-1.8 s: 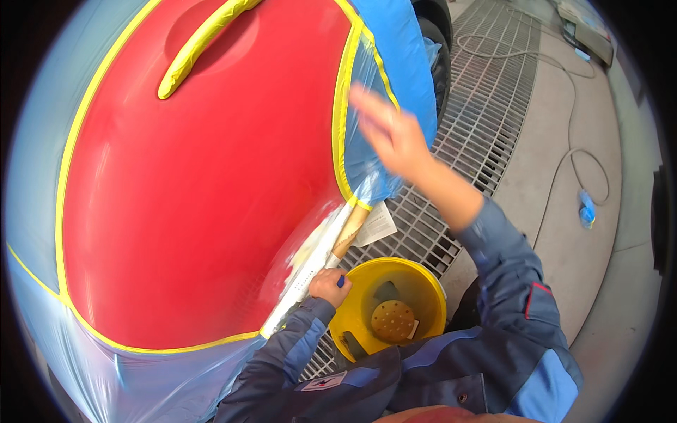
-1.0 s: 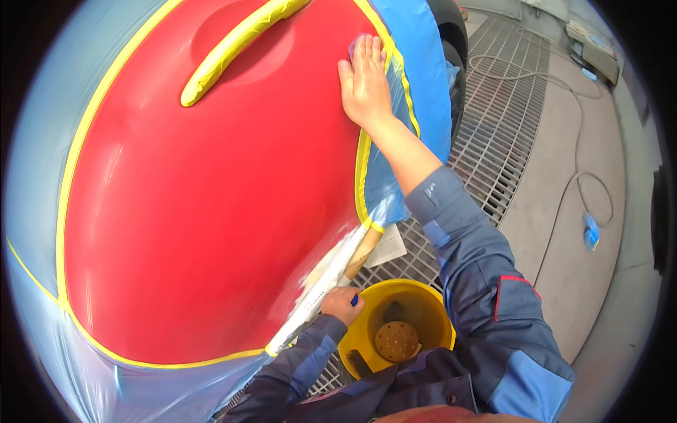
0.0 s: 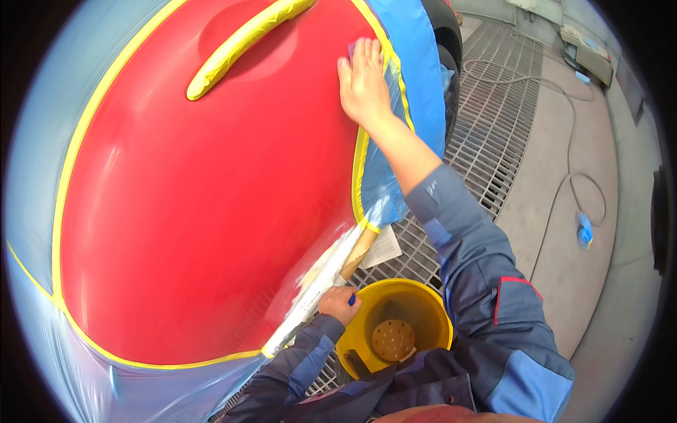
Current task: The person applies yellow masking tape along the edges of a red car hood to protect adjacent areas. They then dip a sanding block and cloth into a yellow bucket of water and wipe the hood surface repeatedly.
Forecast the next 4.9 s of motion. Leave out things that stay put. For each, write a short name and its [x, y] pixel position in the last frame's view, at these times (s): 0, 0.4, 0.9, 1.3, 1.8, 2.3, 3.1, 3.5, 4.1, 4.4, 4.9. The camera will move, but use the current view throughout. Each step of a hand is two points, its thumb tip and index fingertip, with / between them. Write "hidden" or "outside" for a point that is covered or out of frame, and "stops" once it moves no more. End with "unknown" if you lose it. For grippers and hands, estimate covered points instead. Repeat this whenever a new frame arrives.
purple sandpaper piece: [355, 52] [357, 36] [359, 37] [355, 51] [354, 51] [357, 49] [422, 152] hidden hidden hidden hidden
blue cloth: [351, 299] [351, 300] [352, 299] [352, 299] [351, 298] [352, 298] [350, 296] [263, 121] [381, 53] [359, 139] [350, 142]
left hand: [357, 296]/[355, 292] [357, 296]/[356, 291] [357, 295]/[356, 292] [358, 295]/[356, 291] [357, 295]/[355, 290] [357, 294]/[355, 291] [356, 294]/[354, 288] [301, 185]/[297, 154] [371, 84]/[385, 62] [369, 92]/[358, 48] [351, 85]/[349, 46]
right hand: [340, 57]/[362, 37] [342, 51]/[364, 29] [344, 55]/[364, 32] [343, 56]/[362, 32] [346, 59]/[362, 34] [347, 57]/[363, 34] [405, 164]/[418, 125] [392, 282]/[386, 271] [392, 273]/[386, 263] stops

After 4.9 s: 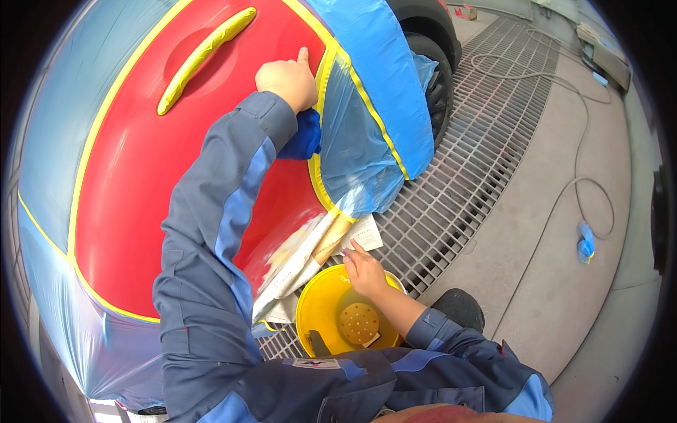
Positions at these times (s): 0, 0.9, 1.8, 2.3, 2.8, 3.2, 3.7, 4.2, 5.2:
blue cloth: [303, 135] [317, 289] [324, 282] stops
left hand: [299, 84]/[301, 48] [312, 284]/[309, 270] [316, 282]/[313, 267] stops
right hand: [346, 257]/[345, 252] [353, 141]/[354, 116] [289, 67]/[306, 37] [291, 66]/[304, 36] [292, 69]/[307, 39] [291, 69]/[306, 38] [292, 71]/[305, 42] [292, 67]/[303, 37] [297, 69]/[304, 38]

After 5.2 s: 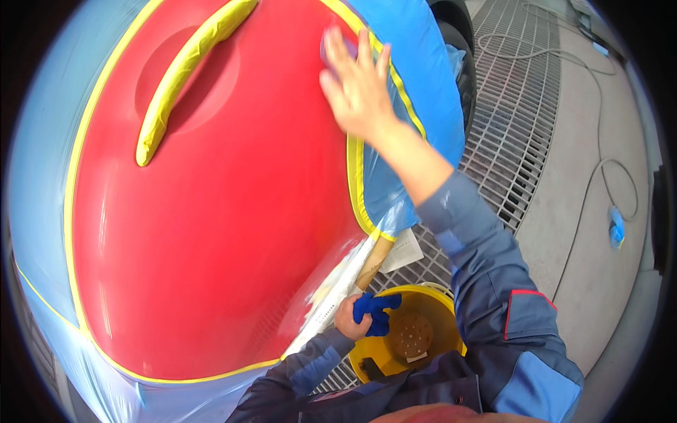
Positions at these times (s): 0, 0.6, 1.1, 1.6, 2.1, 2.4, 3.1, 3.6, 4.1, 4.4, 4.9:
purple sandpaper piece: [335, 50] [338, 59] [334, 37] [333, 36] [332, 32] [334, 36] [332, 55] [335, 61] [336, 58] [384, 133] [404, 276]
blue cloth: [374, 312] [375, 311] [375, 311] [375, 312] [376, 312] [375, 312] [375, 311] [376, 311] [376, 310] [374, 309] [313, 247]
left hand: [367, 312]/[362, 296] [367, 313]/[361, 295] [367, 312]/[361, 296] [369, 313]/[363, 295] [369, 312]/[361, 295] [368, 312]/[361, 295] [369, 312]/[362, 294] [369, 311]/[361, 294] [369, 310]/[362, 293] [368, 309]/[363, 292] [288, 245]/[272, 228]
right hand: [323, 72]/[327, 31] [328, 74]/[327, 35] [330, 66]/[327, 26] [330, 75]/[323, 35] [329, 67]/[325, 28] [327, 73]/[325, 30] [328, 77]/[326, 36] [328, 75]/[326, 35] [328, 72]/[327, 35] [369, 143]/[365, 92] [403, 275]/[397, 256]

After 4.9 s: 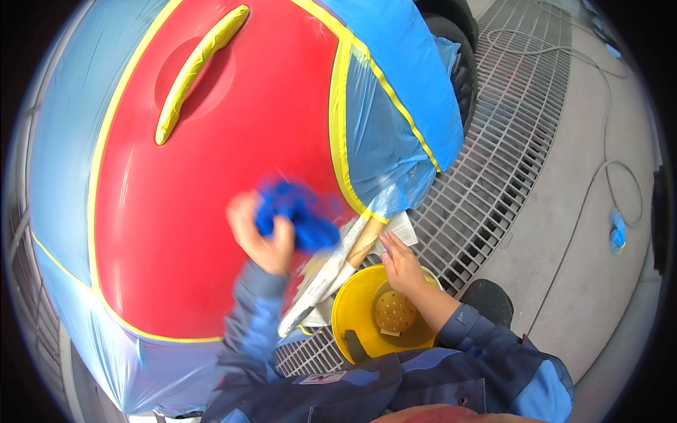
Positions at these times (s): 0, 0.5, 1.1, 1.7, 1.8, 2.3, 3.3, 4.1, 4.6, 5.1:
purple sandpaper piece: [387, 254] hidden hidden hidden hidden [410, 229] [376, 33] [336, 29] stops
blue cloth: [296, 216] [341, 67] [350, 120] [338, 131] [346, 126] [351, 290] [357, 289] stops
left hand: [275, 213]/[261, 197] [340, 43]/[336, 13] [327, 64]/[309, 24] [321, 75]/[309, 35] [322, 71]/[309, 35] [341, 271]/[340, 264] [345, 280]/[345, 268] stops
right hand: [386, 252]/[382, 234] [382, 253]/[380, 240] [378, 250]/[377, 241] [378, 249]/[376, 240] [380, 248]/[378, 239] [416, 226]/[411, 219] [355, 47]/[370, 36] [323, 57]/[324, 34] [324, 58]/[327, 35] [318, 61]/[322, 35]

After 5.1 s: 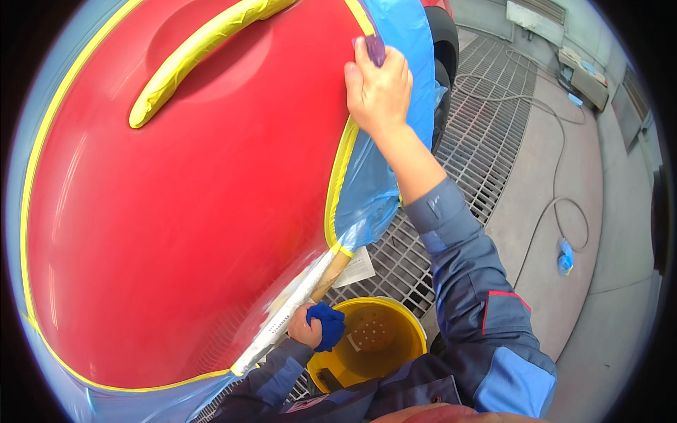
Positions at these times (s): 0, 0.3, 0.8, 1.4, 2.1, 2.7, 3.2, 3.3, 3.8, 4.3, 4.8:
purple sandpaper piece: [372, 50] [373, 50] [374, 49] [366, 66] [374, 49] [374, 58] [370, 53] [368, 59] [367, 67] [408, 112] [356, 288]
blue cloth: [327, 325] [327, 325] [327, 325] [328, 324] [327, 325] [328, 325] [328, 324] [329, 324] [328, 324] [327, 322] [302, 121]
left hand: [313, 317]/[312, 304] [314, 317]/[313, 305] [315, 317]/[313, 305] [315, 316]/[313, 304] [315, 317]/[314, 305] [315, 316]/[314, 303] [316, 315]/[315, 303] [316, 315]/[315, 303] [316, 313]/[315, 302] [315, 311]/[312, 300] [323, 133]/[295, 85]
right hand: [342, 77]/[355, 50] [345, 77]/[359, 50] [346, 77]/[356, 50] [345, 80]/[353, 54] [350, 76]/[363, 50] [346, 78]/[356, 46] [349, 73]/[353, 47] [347, 76]/[349, 49] [350, 78]/[352, 51] [386, 135]/[396, 105] [358, 295]/[354, 286]

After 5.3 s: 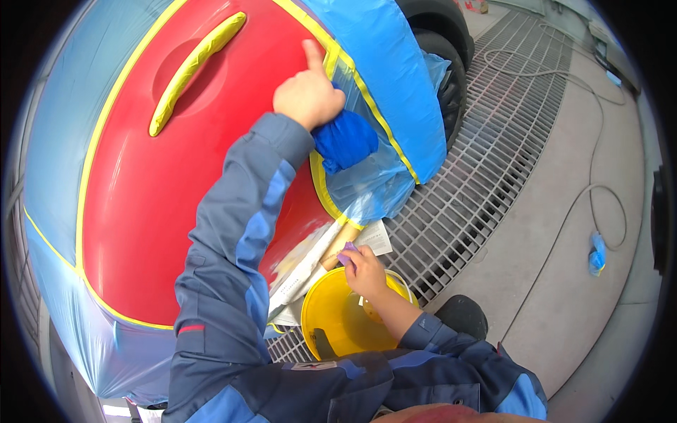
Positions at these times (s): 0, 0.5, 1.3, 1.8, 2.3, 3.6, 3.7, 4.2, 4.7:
purple sandpaper piece: [348, 255] [347, 254] [365, 244] [398, 160] [324, 51] [322, 49] [322, 40] stops
blue cloth: [344, 141] [330, 144] [311, 221] [329, 285] stops
left hand: [334, 90]/[316, 49] [318, 95]/[300, 54] [300, 185]/[295, 180] [316, 278]/[317, 268] stops
right hand: [348, 262]/[345, 253] [347, 261]/[344, 252] [361, 248]/[369, 229] [382, 163]/[387, 145] [308, 62]/[311, 47] [314, 56]/[315, 43] [315, 56]/[316, 43] [313, 56]/[314, 42] [309, 63]/[314, 43]

